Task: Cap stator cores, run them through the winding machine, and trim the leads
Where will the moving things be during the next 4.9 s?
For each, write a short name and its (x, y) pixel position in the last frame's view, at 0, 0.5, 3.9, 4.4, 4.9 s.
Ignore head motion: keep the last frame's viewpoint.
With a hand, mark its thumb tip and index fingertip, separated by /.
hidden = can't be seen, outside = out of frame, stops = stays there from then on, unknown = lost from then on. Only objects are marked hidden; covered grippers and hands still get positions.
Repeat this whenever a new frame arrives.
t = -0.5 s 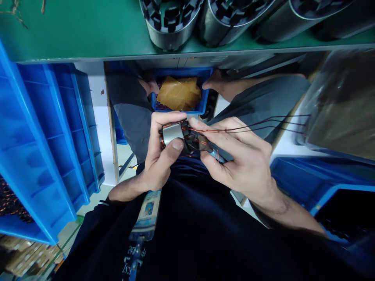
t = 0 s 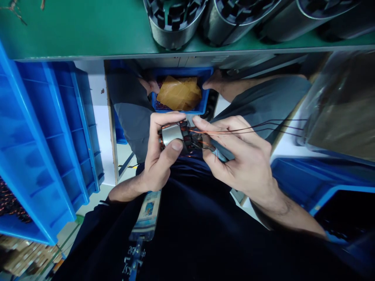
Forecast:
copper-wound stator: (180, 138) (180, 138) (23, 223) (23, 223) hidden
teal-handled wire cutters: (212, 145) (211, 146) (145, 167) (156, 166) (207, 154)
right hand: (204, 146)/(191, 117) (201, 144)/(187, 133) (145, 177)/(137, 163) (170, 182)/(142, 169) (193, 162)/(185, 154)

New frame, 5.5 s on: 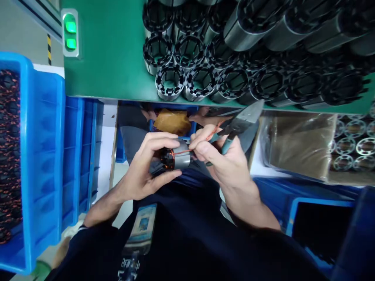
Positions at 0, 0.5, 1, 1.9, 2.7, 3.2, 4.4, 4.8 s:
teal-handled wire cutters: (234, 129) (205, 139) (188, 159) (170, 128) (198, 144) (208, 142) (193, 157) (178, 131)
copper-wound stator: (177, 156) (164, 144) (164, 140) (162, 125) (175, 145) (169, 144) (170, 145) (165, 135)
left hand: (179, 178)/(178, 146) (161, 144)/(155, 142) (165, 151)/(159, 144) (163, 124)/(160, 125) (175, 164)/(166, 131) (171, 151)/(170, 131) (174, 148)/(172, 134) (167, 127)/(164, 129)
right hand: (191, 143)/(186, 150) (186, 153)/(184, 146) (186, 164)/(178, 157) (168, 126)/(169, 136) (175, 159)/(179, 152) (178, 155)/(179, 143) (191, 158)/(178, 139) (178, 136)/(172, 132)

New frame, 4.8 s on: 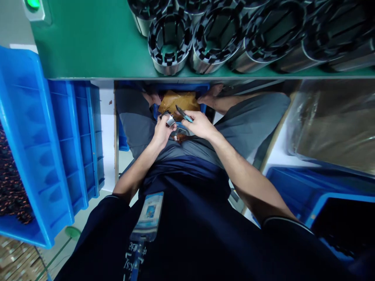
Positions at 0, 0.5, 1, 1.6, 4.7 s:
teal-handled wire cutters: (184, 115) (200, 138) (202, 146) (197, 125) (8, 204)
copper-wound stator: (169, 121) (174, 133) (178, 142) (174, 133) (54, 209)
left hand: (170, 111)/(168, 113) (166, 119)/(169, 118) (172, 132)/(176, 131) (175, 121)/(172, 123) (62, 216)/(46, 206)
right hand: (184, 121)/(178, 117) (194, 140)/(183, 112) (197, 145)/(180, 116) (191, 130)/(180, 110) (27, 203)/outside

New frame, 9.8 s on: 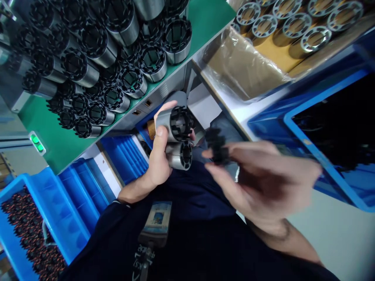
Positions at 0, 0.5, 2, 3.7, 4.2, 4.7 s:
steel stator core: (168, 124) (160, 121) (173, 126) hidden (195, 148) (177, 142)
steel stator core: (178, 155) (169, 152) (177, 157) hidden (196, 170) (185, 167)
black plastic end cap: (182, 123) (173, 119) (188, 125) hidden hidden hidden
black plastic end cap: (216, 146) (186, 152) (191, 158) hidden hidden hidden
black plastic end cap: hidden hidden hidden hidden (361, 139) (208, 157)
left hand: (158, 124)/(173, 103) (143, 116)/(163, 93) (168, 118)/(185, 103) unknown
right hand: (200, 166)/(232, 147) (184, 170)/(186, 157) (183, 174)/(198, 144) (312, 140)/(311, 124) (321, 140)/(331, 132) (208, 177)/(210, 159)

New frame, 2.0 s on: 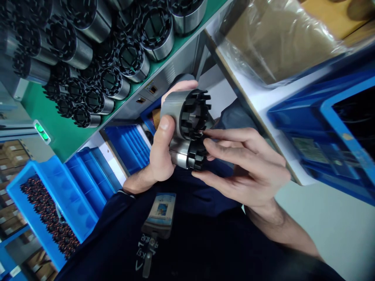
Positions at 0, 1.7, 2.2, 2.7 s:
steel stator core: (178, 115) hidden (203, 140) (183, 133)
steel stator core: (180, 152) hidden (203, 165) (190, 163)
black plastic end cap: hidden hidden outside (220, 153)
right hand: (188, 169)/(209, 138) (353, 134)/(355, 113) outside (217, 177)/(222, 157)

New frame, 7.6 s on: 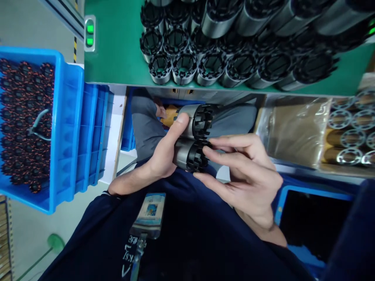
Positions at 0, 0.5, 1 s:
black plastic end cap: (198, 156) (196, 124) hidden
right hand: (195, 169)/(203, 145) (190, 146)/(192, 113) unknown

